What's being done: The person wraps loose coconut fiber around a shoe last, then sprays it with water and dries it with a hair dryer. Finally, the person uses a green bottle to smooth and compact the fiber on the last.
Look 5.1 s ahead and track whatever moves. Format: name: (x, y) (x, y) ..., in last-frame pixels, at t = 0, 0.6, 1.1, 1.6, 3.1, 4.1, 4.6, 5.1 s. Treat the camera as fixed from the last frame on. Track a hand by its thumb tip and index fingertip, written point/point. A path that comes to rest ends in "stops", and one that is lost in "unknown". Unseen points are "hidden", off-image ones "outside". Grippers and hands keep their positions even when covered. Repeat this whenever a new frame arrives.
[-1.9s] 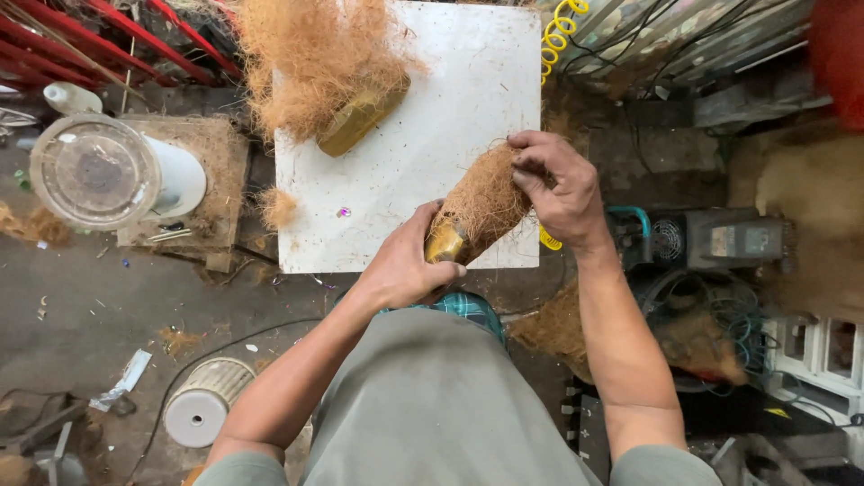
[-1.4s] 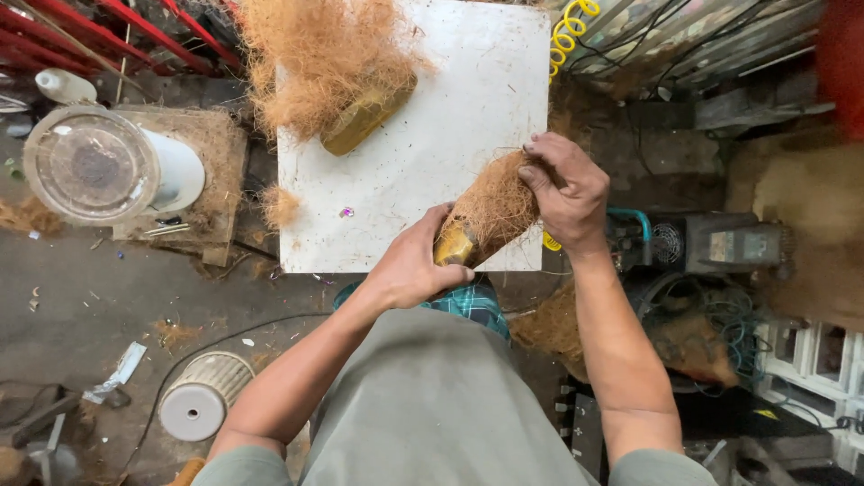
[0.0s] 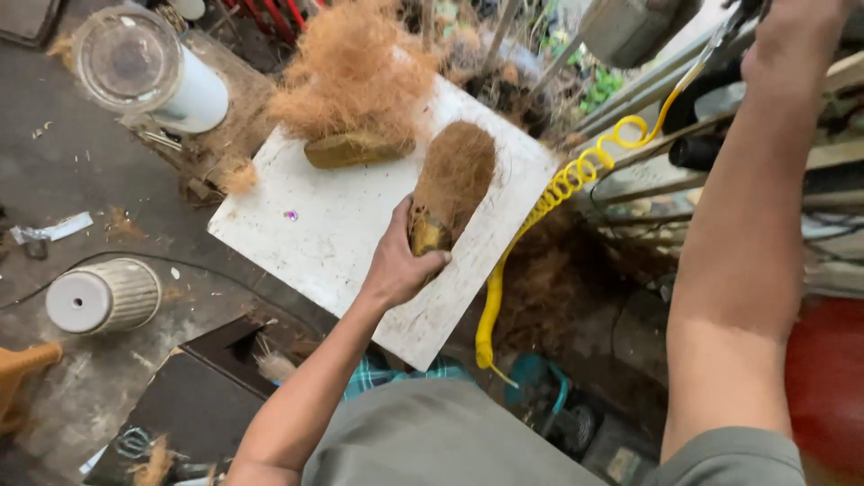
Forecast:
shoe last wrapped in coconut fiber: (451, 185) (456, 152) (511, 78) (524, 94) (511, 111) (508, 114) (505, 109) (502, 122)
metal spray gun with yellow coiled hose: (661, 20) outside (693, 139) (584, 217) (584, 196) (563, 198) (571, 208) (604, 191)
left hand: (451, 251)/(415, 192) (462, 225)/(414, 167) (497, 159)/(460, 85) (496, 163)/(477, 87) (479, 178)/(474, 101) (475, 177)/(470, 101) (477, 174)/(461, 109) (467, 182)/(465, 111)
right hand: outside outside (710, 147)/(708, 158) (588, 228)/(589, 218) (597, 190)/(594, 201) (563, 193)/(564, 204) (580, 200)/(577, 212) (623, 175)/(606, 196)

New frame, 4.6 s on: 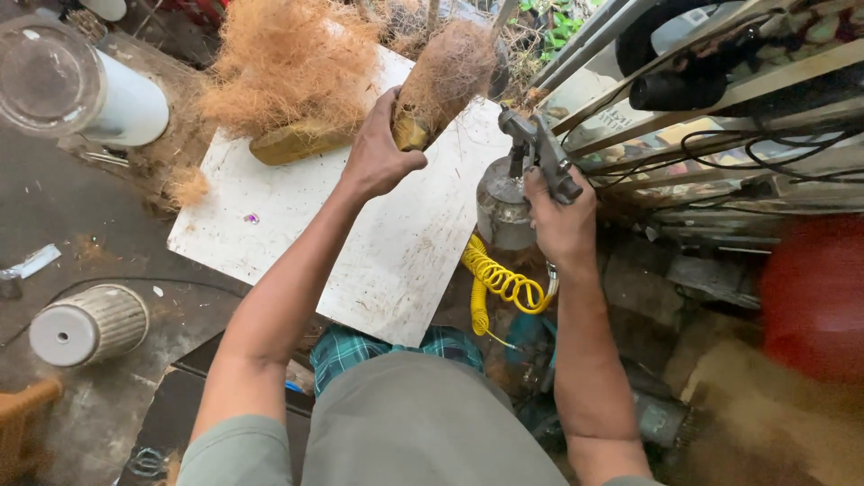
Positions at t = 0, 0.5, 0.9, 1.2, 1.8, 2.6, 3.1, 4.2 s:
shoe last wrapped in coconut fiber: (440, 84) (439, 98) (427, 106) (430, 103) (427, 113) (418, 119) (428, 128) (429, 124)
metal spray gun with yellow coiled hose: (522, 180) (550, 159) (541, 174) (518, 181) (513, 195) (500, 206) (528, 188) (544, 188)
left hand: (421, 158)/(396, 90) (414, 167)/(398, 92) (401, 172)/(392, 94) (406, 170)/(392, 95) (412, 168)/(389, 110) (411, 172)/(398, 126) (405, 186)/(395, 121) (385, 174)/(402, 106)
right hand: (529, 170)/(530, 182) (565, 139)/(553, 163) (551, 153)/(542, 176) (521, 173)/(524, 189) (521, 186)/(518, 205) (501, 207)/(501, 214) (540, 177)/(531, 201) (545, 186)/(550, 199)

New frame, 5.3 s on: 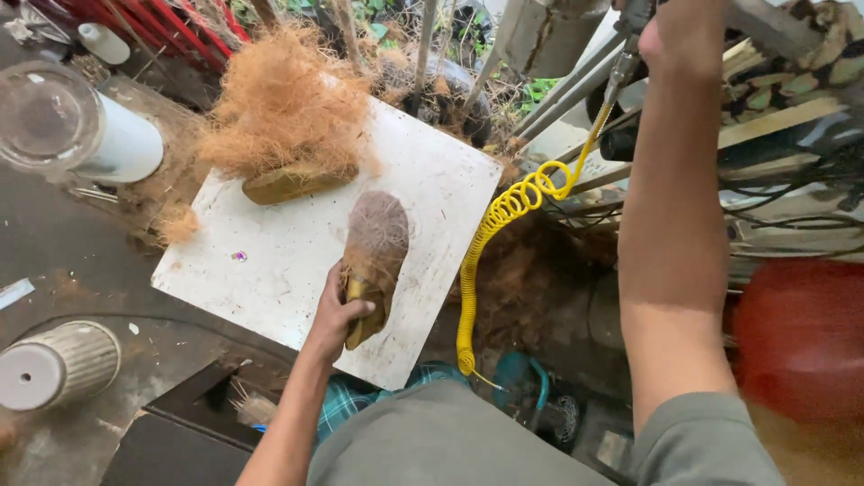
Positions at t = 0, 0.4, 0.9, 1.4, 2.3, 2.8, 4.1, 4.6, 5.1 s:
shoe last wrapped in coconut fiber: (373, 263) (366, 263) (426, 244) (422, 249) (370, 263) (300, 279) (272, 318) (289, 314) (301, 306)
metal spray gun with yellow coiled hose: (581, 27) (555, 35) (548, 39) stops
black hair dryer: (618, 143) (618, 143) (618, 143) (653, 140) (666, 210) (291, 365) outside (246, 477) (296, 447)
left hand: (373, 306)/(351, 257) (372, 311)/(346, 261) (425, 293)/(401, 236) (423, 300)/(390, 243) (377, 318)/(345, 264) (313, 343)/(278, 282) (289, 395)/(246, 317) (294, 394)/(260, 312) (306, 387)/(273, 300)
right hand: outside outside (689, 141)/(662, 130) (698, 123)/(686, 112) (642, 217)/(651, 208) (394, 348)/(399, 355) (344, 408)/(365, 367) (395, 389)/(401, 358) (413, 389)/(420, 352)

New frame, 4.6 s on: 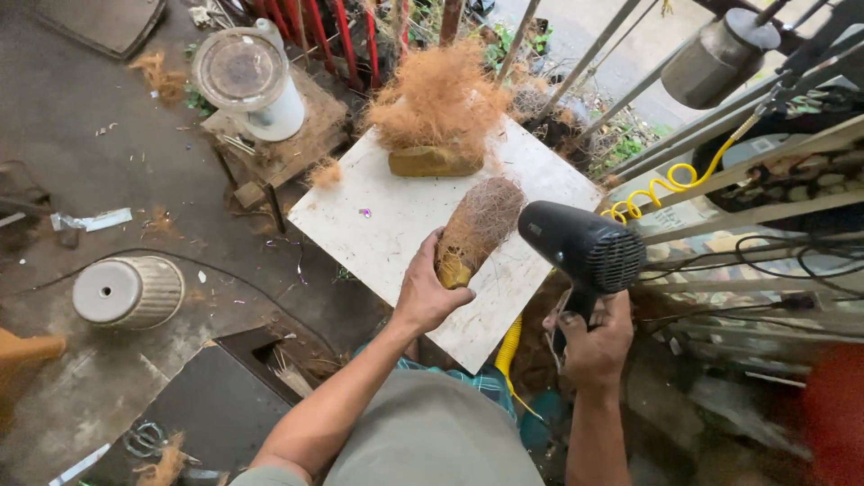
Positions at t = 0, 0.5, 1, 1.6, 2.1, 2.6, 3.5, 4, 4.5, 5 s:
shoe last wrapped in coconut fiber: (477, 231) (493, 224) (500, 222) (503, 229) (503, 228) (504, 230) (506, 232) (508, 227) (515, 227) (511, 239)
black hair dryer: (582, 251) (587, 261) (601, 248) (580, 243) (596, 231) (600, 224) (569, 239) (606, 236) (617, 240) (610, 246)
left hand: (471, 295)/(442, 229) (488, 288)/(460, 220) (493, 283)/(467, 217) (489, 290)/(471, 221) (484, 289)/(472, 217) (485, 286)/(476, 214) (487, 287)/(481, 216) (492, 288)/(473, 219) (504, 286)/(477, 226) (508, 281)/(490, 231)
right hand: (564, 307)/(577, 279) (575, 313)/(588, 282) (587, 295)/(609, 258) (574, 294)/(586, 276) (583, 280)/(593, 262) (588, 278)/(595, 264) (570, 295)/(583, 279) (601, 288)/(602, 276) (612, 292)/(612, 276) (609, 298)/(610, 282)

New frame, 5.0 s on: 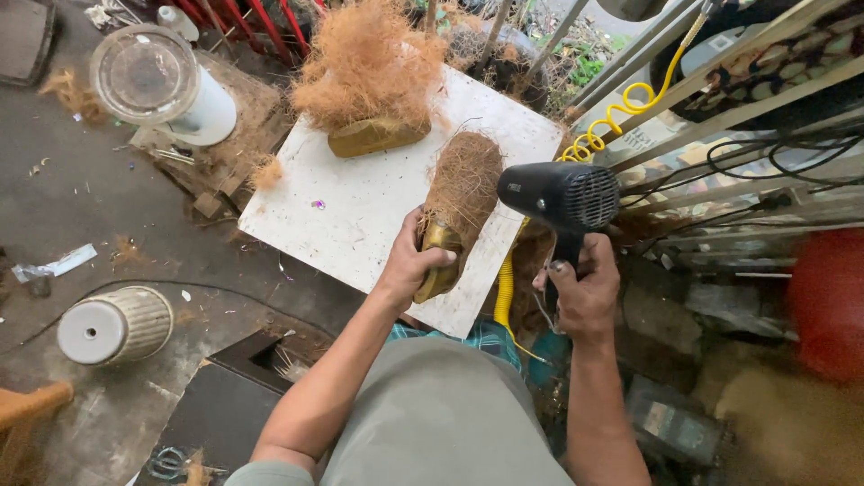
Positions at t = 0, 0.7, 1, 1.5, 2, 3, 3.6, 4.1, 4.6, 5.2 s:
shoe last wrapped in coconut fiber: (456, 212) (457, 210) (457, 207) (457, 204) (462, 193) (469, 210) (472, 205) (484, 205) (483, 198) (484, 207)
black hair dryer: (559, 200) (563, 194) (548, 194) (556, 190) (553, 200) (560, 174) (584, 179) (605, 173) (565, 191) (572, 188)
left hand: (459, 258)/(436, 205) (451, 245)/(439, 205) (456, 247)/(440, 205) (463, 251)/(435, 202) (468, 254)/(431, 201) (458, 266)/(437, 197) (462, 271)/(436, 205) (474, 269)/(452, 206) (479, 259)/(449, 199) (476, 266)/(457, 199)
right hand: (563, 256)/(563, 238) (569, 254)/(564, 230) (554, 255)/(554, 224) (562, 252)/(564, 219) (559, 259)/(562, 226) (559, 240)/(563, 221) (586, 240)/(585, 231) (609, 233)/(596, 229) (570, 248)/(569, 237) (575, 252)/(577, 235)

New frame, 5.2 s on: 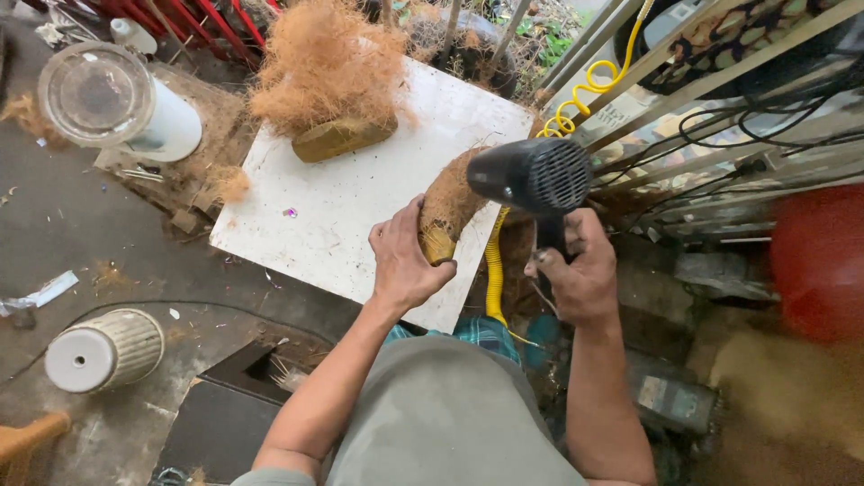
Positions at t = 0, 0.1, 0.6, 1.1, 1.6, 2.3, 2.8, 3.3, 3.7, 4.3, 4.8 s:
shoe last wrapped in coconut fiber: (451, 204) (453, 204) (457, 211) (456, 204) (456, 204) (462, 202) (468, 199) (483, 197) (477, 207) (507, 198) (511, 202)
black hair dryer: (532, 180) (554, 171) (546, 171) (552, 162) (555, 177) (547, 196) (561, 187) (674, 120) (774, 93) (778, 78) (716, 61)
left hand: (448, 264)/(422, 198) (447, 267)/(421, 200) (445, 267)/(427, 199) (444, 265)/(424, 198) (450, 248)/(433, 202) (453, 237)/(445, 205) (468, 239)/(448, 200) (485, 250)/(451, 203) (489, 246)/(446, 208) (520, 243)/(471, 207) (525, 254)/(477, 215)
right hand: (539, 245)/(542, 227) (564, 234)/(560, 223) (549, 238)/(553, 223) (560, 222)/(558, 214) (572, 236)/(562, 226) (565, 257)/(558, 235) (574, 248)/(568, 226) (671, 164)/(664, 159) (752, 96)/(745, 84) (794, 41)/(777, 54) (756, 50)/(739, 45)

